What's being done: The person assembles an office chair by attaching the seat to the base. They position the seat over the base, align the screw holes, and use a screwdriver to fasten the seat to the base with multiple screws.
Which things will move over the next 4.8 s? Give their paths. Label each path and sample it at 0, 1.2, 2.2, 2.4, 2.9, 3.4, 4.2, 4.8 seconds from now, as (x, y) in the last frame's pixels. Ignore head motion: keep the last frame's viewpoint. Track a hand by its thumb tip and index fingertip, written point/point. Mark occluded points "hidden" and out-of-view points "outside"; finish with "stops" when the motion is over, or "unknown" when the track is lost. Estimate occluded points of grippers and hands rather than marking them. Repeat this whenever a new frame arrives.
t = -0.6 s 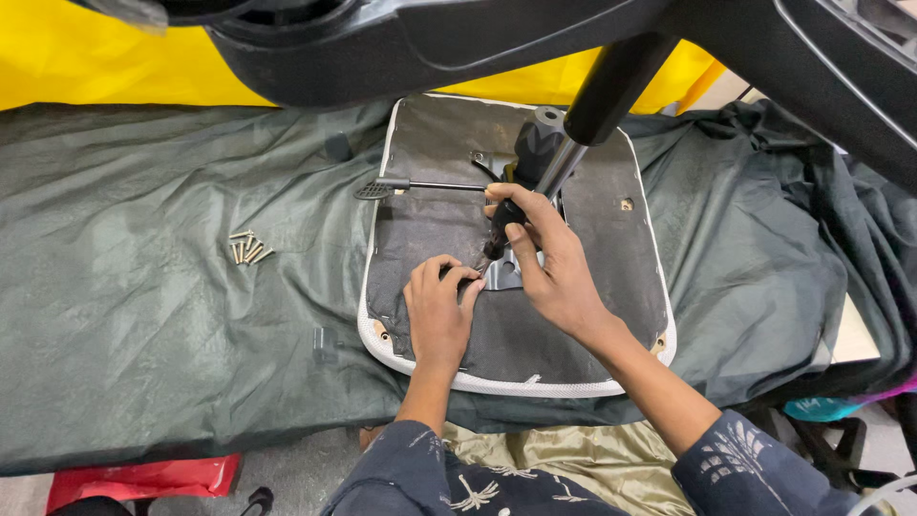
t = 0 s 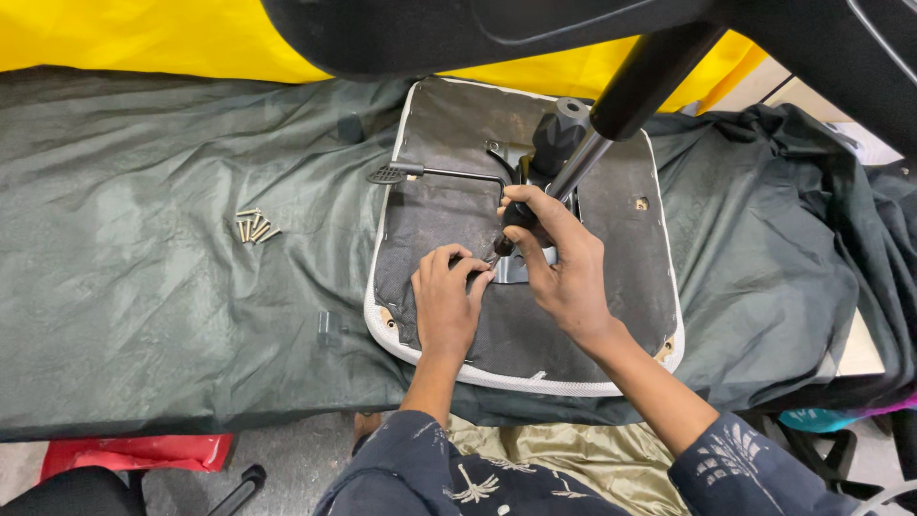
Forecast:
black-handled screwdriver: (504, 241) (495, 259) (504, 248) (506, 248) (496, 262) (476, 264) (291, 319) (262, 323)
silver screw: (487, 268) hidden (484, 273) (483, 271) (485, 274) (507, 271) stops
left hand: (491, 278)/(484, 269) (490, 296)/(484, 271) (485, 309)/(481, 278) (486, 309)/(482, 278) (486, 309)/(485, 277) (439, 332)/(428, 290) (195, 351)/(177, 356) (239, 279)/(224, 262)
right hand: (509, 229)/(513, 189) (477, 232)/(483, 188) (523, 224)/(523, 171) (518, 227)/(521, 176) (499, 242)/(511, 194) (509, 242)/(540, 208) (298, 349)/(304, 339) (265, 343)/(268, 307)

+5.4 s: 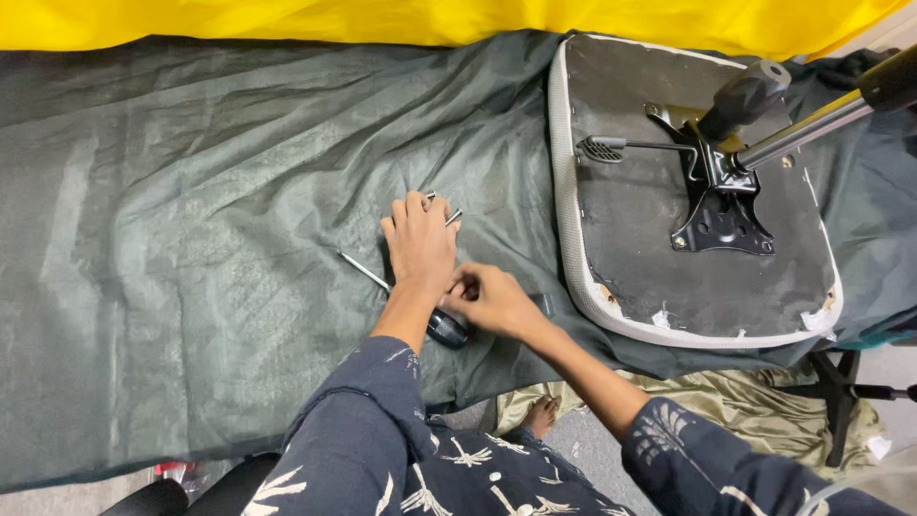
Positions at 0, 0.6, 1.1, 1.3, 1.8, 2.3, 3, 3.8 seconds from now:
black-handled screwdriver: (434, 321) (460, 288) (642, 263) (705, 274) (804, 257) (806, 254) (787, 250) (791, 275)
silver screw: hidden (446, 193) (538, 229) (610, 245) (697, 286) (710, 291) (760, 283) (786, 265)
left hand: (456, 225)/(446, 213) (446, 204)/(438, 195) (541, 239)/(534, 218) (614, 254)/(612, 235) (697, 292)/(690, 283) (709, 297)/(702, 290) (762, 290)/(756, 280) (790, 272)/(778, 268)
right hand: (444, 302)/(450, 287) (460, 305)/(470, 283) (638, 278)/(648, 273) (697, 289)/(716, 280) (789, 272)/(803, 246) (796, 265)/(801, 245) (779, 267)/(801, 248) (809, 304)/(801, 272)

